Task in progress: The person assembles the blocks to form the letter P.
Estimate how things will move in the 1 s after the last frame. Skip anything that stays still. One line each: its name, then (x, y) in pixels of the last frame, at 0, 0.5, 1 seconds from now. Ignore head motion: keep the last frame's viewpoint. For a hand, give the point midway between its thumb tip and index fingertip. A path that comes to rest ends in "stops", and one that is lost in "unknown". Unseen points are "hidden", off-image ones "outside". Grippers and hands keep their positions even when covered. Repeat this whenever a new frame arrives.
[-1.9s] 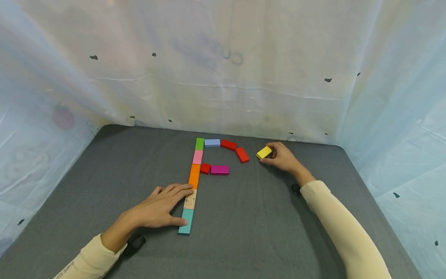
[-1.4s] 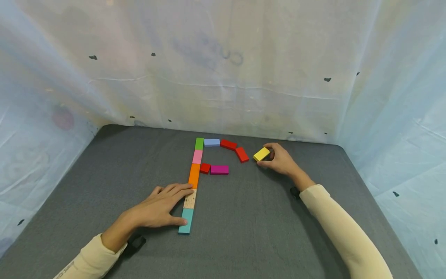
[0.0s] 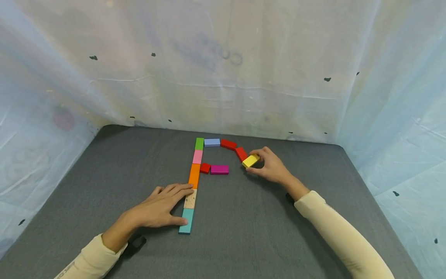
yellow rectangular block: (250, 161) (246, 163) (242, 165)
right hand: (245, 163) (241, 165) (237, 166)

